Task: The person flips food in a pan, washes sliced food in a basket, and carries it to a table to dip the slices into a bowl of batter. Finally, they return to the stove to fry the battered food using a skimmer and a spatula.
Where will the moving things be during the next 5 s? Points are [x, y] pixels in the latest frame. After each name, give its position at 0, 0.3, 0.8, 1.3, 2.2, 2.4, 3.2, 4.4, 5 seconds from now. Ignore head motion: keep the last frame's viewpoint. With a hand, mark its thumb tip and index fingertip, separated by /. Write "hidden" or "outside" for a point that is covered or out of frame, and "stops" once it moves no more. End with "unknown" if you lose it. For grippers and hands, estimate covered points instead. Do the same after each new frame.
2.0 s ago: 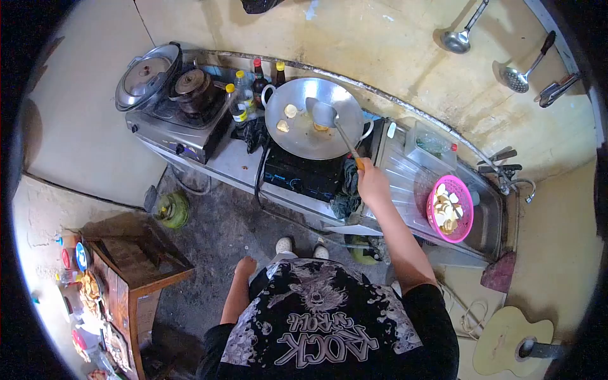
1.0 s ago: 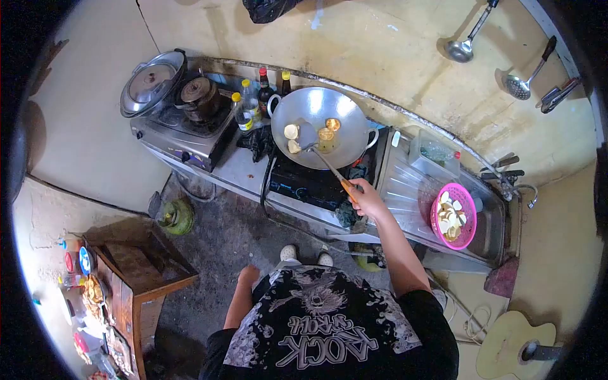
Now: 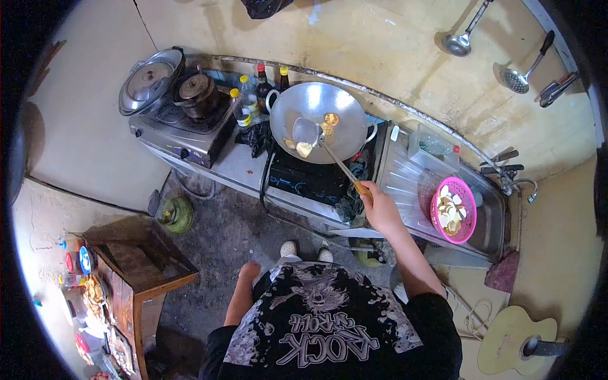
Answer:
metal spatula with wooden handle: [335, 160] [331, 164] [344, 158] [354, 139] [335, 142] [335, 147] [353, 144] [336, 166] [336, 166]
round fried food piece: [304, 149] [299, 152] [314, 147] [316, 132] [316, 132] [316, 132] [316, 132] hidden hidden
left hand: [258, 265]/[256, 266] [258, 264]/[256, 266] [258, 264]/[256, 266] [258, 267]/[256, 267] [257, 268]/[254, 269] [255, 273]/[252, 272] [244, 267]/[243, 267] [263, 266]/[259, 265] [431, 250]/[423, 244]
right hand: [365, 196]/[365, 183] [365, 202]/[365, 187] [371, 198]/[372, 183] [369, 174]/[372, 164] [358, 182]/[353, 163] [362, 188]/[356, 171] [373, 187]/[371, 170] [374, 214]/[380, 210] [447, 304]/[443, 301]

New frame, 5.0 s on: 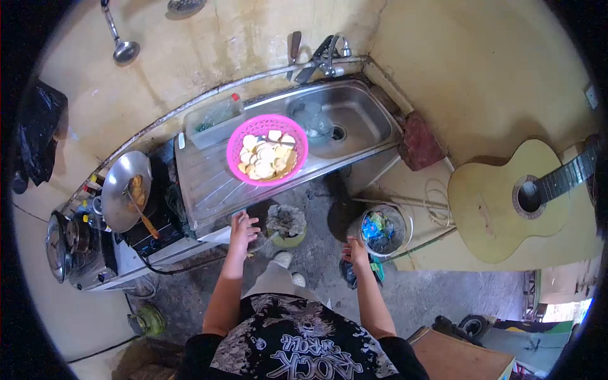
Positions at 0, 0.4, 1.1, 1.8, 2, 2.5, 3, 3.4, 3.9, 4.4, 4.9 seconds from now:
pink plastic basket: [267, 150] [267, 151] [310, 131] [335, 110] [335, 112] [337, 112] [339, 109] stops
pile of pale food slices: [267, 157] [267, 156] [311, 135] [335, 115] [334, 117] [333, 122] [338, 113] stops
metal spoon: hidden [279, 139] [316, 119] [338, 101] [338, 104] [346, 104] [354, 103] [350, 102] [351, 97] [354, 99] [354, 101]
left hand: [245, 215]/[243, 213] [255, 177]/[256, 181] [305, 158]/[305, 155] [334, 132]/[331, 131] [334, 137]/[332, 135] [334, 133]/[334, 132] [336, 129]/[335, 128] [333, 130]/[332, 128] [335, 123]/[335, 124] [334, 125]/[333, 124] [332, 125]/[331, 122]
right hand: [350, 238]/[347, 237] [353, 215]/[351, 216] [355, 95]/[352, 98] [332, 68]/[333, 78] [333, 67]/[335, 74] [325, 104]/[324, 105] [332, 116]/[326, 103] [327, 112]/[329, 109] [324, 114]/[316, 97] [325, 111]/[323, 104] [326, 88]/[329, 94]

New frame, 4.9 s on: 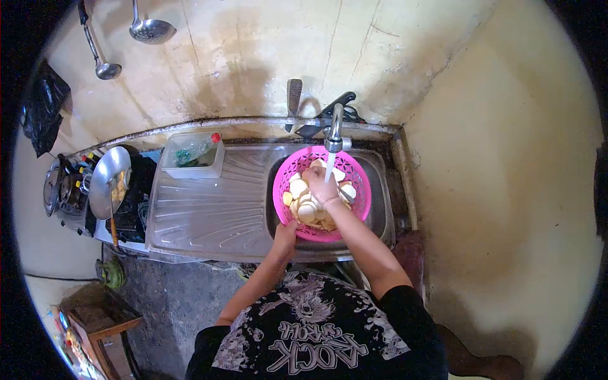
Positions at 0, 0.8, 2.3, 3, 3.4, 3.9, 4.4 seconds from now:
right hand: [308, 170]/[312, 178] [311, 202]/[323, 185] [296, 197]/[304, 186] [310, 179]/[309, 184] [304, 181]/[310, 178] [306, 183]/[309, 182] [351, 185]/[362, 173]

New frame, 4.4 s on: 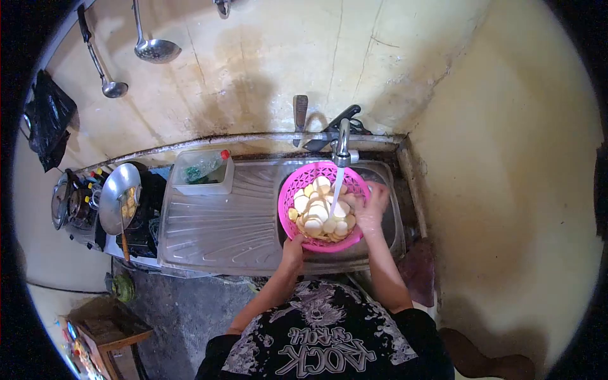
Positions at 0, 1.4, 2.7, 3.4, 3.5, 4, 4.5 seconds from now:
pink plastic basket: [325, 207] [328, 204] [338, 209] [333, 213] stops
pile of pale food slices: [322, 209] [328, 208] [337, 213] [333, 216] stops
left hand: [304, 237]/[307, 230] [341, 209]/[351, 199] [342, 228]/[346, 214] [340, 216]/[340, 216] [343, 216]/[343, 219] [343, 213]/[335, 212] [339, 215]/[331, 212]
right hand: [360, 197]/[370, 185] [339, 238]/[335, 234] [348, 240]/[343, 232] [348, 246]/[342, 233] stops

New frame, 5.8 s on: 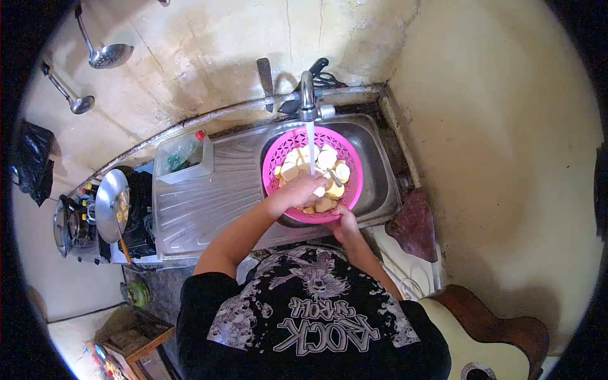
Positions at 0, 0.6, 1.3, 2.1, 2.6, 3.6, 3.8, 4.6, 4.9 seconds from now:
pink plastic basket: [313, 175] [307, 174] [318, 172] [324, 162] [322, 162] [320, 166] [319, 167] [323, 170] [328, 168]
pile of pale food slices: [312, 178] [304, 174] [319, 175] [323, 167] [322, 166] [319, 170] [319, 171] [323, 174] [328, 172]
metal spoon: [333, 177] hidden hidden [337, 166] [339, 178] [336, 181] [335, 182] [341, 182] [345, 180]
left hand: [320, 197]/[323, 188] [342, 185]/[341, 163] [330, 194]/[325, 165] [321, 160]/[311, 159] [329, 162]/[324, 156] [321, 139]/[322, 141] [318, 142]/[318, 145] [316, 178]/[327, 159] [312, 194]/[321, 178]
right hand: [333, 208]/[325, 198] [330, 208]/[323, 201] [337, 209]/[329, 201] [343, 197]/[337, 189] [342, 198]/[336, 191] [343, 198]/[337, 197] [340, 202]/[331, 197] [343, 205]/[335, 202] [347, 205]/[337, 196]

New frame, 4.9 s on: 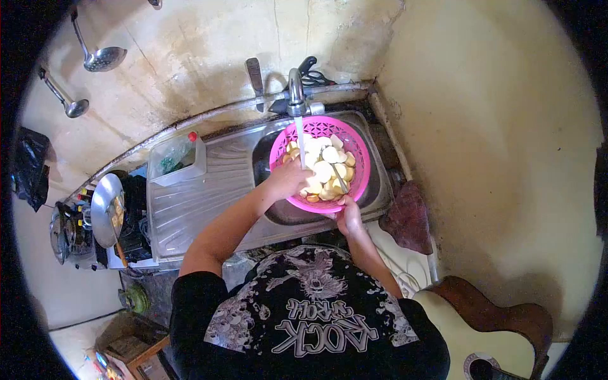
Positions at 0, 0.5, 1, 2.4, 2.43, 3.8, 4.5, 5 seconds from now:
pink plastic basket: [319, 164] [314, 166] [312, 167] [320, 166] [319, 165] [296, 169] [314, 169] [320, 170]
pile of pale food slices: [319, 168] [315, 170] [312, 170] [318, 170] [317, 169] [294, 171] [313, 171] [320, 173]
metal spoon: [337, 175] [335, 179] [334, 180] [337, 189] [337, 190] hidden [329, 174] hidden
left hand: [304, 190]/[313, 174] [304, 187]/[306, 183] [309, 197]/[307, 179] [328, 167]/[328, 150] [329, 170]/[330, 152] [319, 176]/[321, 157] [325, 196]/[329, 167] [325, 156]/[314, 159]
right hand: [339, 199]/[330, 192] [336, 200]/[329, 195] [335, 199]/[326, 195] [339, 203]/[329, 194] [338, 203]/[329, 194] [324, 200]/[316, 191] [338, 202]/[328, 194] [340, 202]/[331, 196]

